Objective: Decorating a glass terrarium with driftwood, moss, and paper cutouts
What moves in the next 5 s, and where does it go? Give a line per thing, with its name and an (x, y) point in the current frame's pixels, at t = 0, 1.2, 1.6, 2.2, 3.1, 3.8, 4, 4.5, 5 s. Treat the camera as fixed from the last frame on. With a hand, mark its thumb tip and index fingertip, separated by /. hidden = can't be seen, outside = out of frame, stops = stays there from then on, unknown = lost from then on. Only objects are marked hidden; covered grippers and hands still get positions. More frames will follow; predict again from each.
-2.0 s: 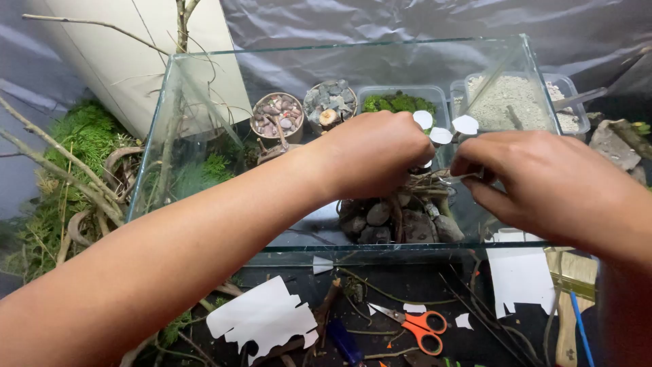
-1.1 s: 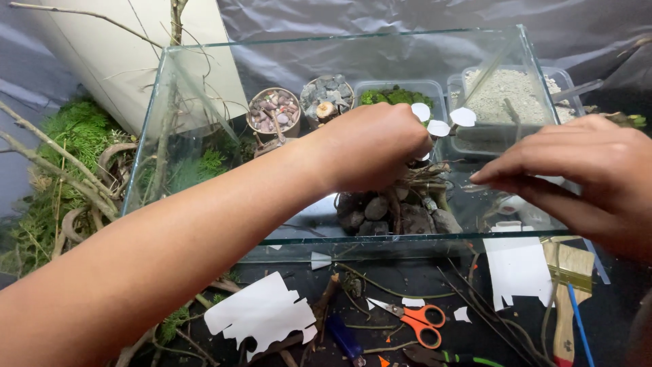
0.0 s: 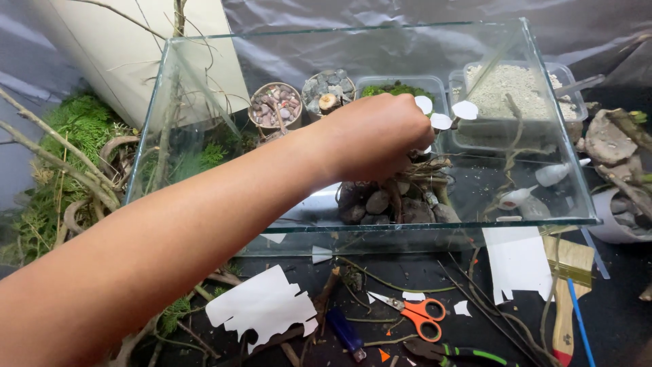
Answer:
orange-handled scissors: (412, 311) (412, 311) (412, 311) (412, 311) (407, 307) (412, 299) (442, 326) (466, 296) outside
small clear plastic nozzle: hidden hidden (546, 146) (534, 147) (495, 152) (443, 145) (444, 164) (461, 231) (416, 294)
left hand: (396, 151)/(400, 147) (405, 152)/(412, 141) (456, 96)/(515, 87) (543, 239)/(522, 246) (494, 168)/(487, 159) (442, 161)/(444, 159) (440, 174)/(449, 175) (460, 234)/(469, 235) (406, 286)/(422, 305)

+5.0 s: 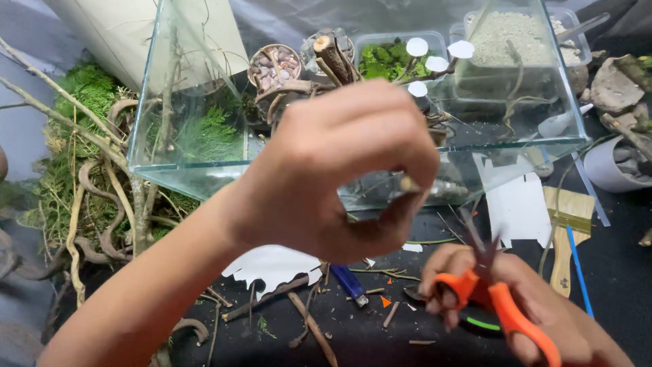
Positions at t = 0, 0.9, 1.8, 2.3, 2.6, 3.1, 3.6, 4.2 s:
orange-handled scissors: (487, 285) (594, 39) (477, 66) (474, 62) (458, 64) (452, 65) (462, 70) (486, 91)
small clear plastic nozzle: (409, 185) hidden (383, 287) stops
left hand: (400, 181)/(414, 190) (386, 295)/(381, 291) (374, 70)/(396, 85) (385, 90)/(401, 96) (382, 97)/(399, 102) (380, 100)/(395, 104) (379, 99)/(399, 106) (377, 99)/(403, 105)
right hand: (527, 341)/(457, 308) (563, 75)/(559, 68) (552, 32)/(530, 39) (517, 51)/(534, 43) (539, 41)/(525, 48) (482, 82)/(515, 52) (516, 82)/(509, 61) (587, 32)/(547, 54)

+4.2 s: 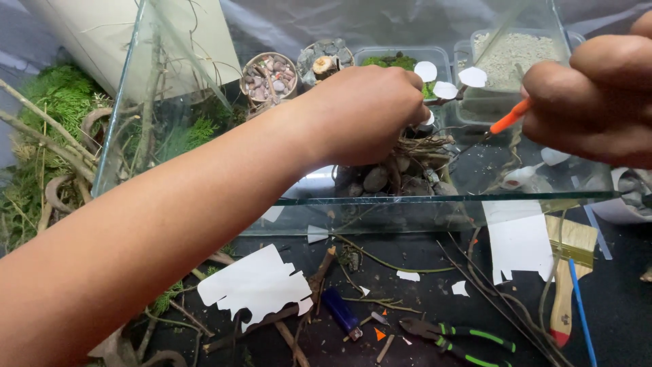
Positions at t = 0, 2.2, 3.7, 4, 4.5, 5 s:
orange-handled scissors: (504, 123) hidden (485, 122) (494, 131) (505, 133) (485, 111)
thin curled root strand: hidden hidden (408, 146) (419, 158) hidden hidden
left hand: (383, 123)/(410, 129) (420, 127)/(415, 142) (398, 147)/(389, 154) (400, 151)/(418, 157) (391, 148)/(387, 152) (393, 158)/(387, 154)

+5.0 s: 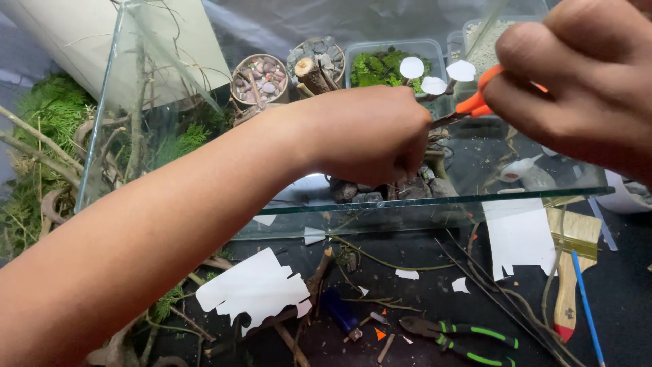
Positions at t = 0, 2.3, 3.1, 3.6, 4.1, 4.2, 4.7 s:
orange-handled scissors: (472, 106) (622, 334) outside outside (445, 363) (450, 362) (462, 317)
left hand: (380, 158)/(373, 154) (384, 159)/(410, 150) (399, 156)/(407, 171) (406, 113)/(443, 110) (270, 106)/(255, 111) (246, 147)/(233, 150) outside
right hand: (510, 51)/(539, 82) (611, 331)/(603, 299) outside outside/(429, 357) outside/(429, 354) outside/(433, 351) (461, 317)/(458, 296)

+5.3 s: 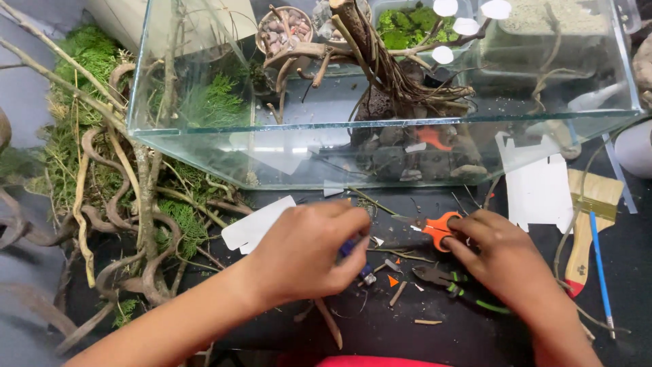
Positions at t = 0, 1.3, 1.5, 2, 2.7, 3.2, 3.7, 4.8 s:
orange-handled scissors: (435, 228) (436, 223) (446, 213) (425, 227) (412, 234) stops
left hand: (361, 247)/(358, 240) (376, 223)/(376, 225) (334, 273)/(343, 277) (353, 228)/(352, 219) (224, 25)/(191, 41) (229, 51)/(210, 58) (226, 51)/(211, 60) (219, 52)/(203, 65)
right hand: (448, 244)/(452, 228) (449, 237)/(452, 222) (457, 230)/(461, 216) (437, 242)/(442, 230) (430, 256)/(452, 256) (493, 39)/(457, 32) (472, 64)/(446, 56) unknown

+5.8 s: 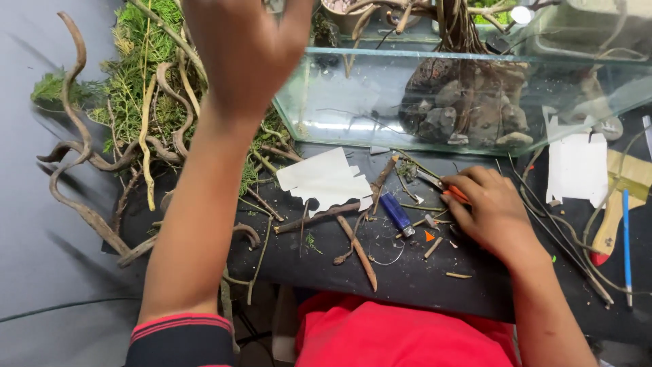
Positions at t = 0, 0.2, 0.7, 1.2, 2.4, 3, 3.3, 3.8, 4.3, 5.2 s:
orange-handled scissors: (450, 190) (453, 188) (453, 192) (453, 190) (483, 164) (465, 178) (405, 224) (410, 224) (413, 219) (423, 232)
white card with cut notches: (324, 181) (324, 181) (333, 182) (330, 185) (400, 153) (368, 167) (356, 171) (368, 183) (365, 178) (382, 192)
left hand: outside (353, 129)/(338, 126) (320, 187)/(305, 161) (320, 215)/(291, 172) (406, 201)/(402, 167) (393, 195)/(387, 173) (378, 198)/(370, 171) (391, 210)/(386, 186) (388, 204)/(379, 176) (394, 221)/(392, 195)
right hand: (447, 197)/(445, 182) (449, 193)/(452, 175) (467, 206)/(474, 195) (468, 206)/(473, 197) (438, 187)/(488, 149) (427, 198)/(446, 168) (406, 248)/(393, 241) (402, 241)/(397, 238) (410, 241)/(410, 248) (418, 248)/(405, 246)

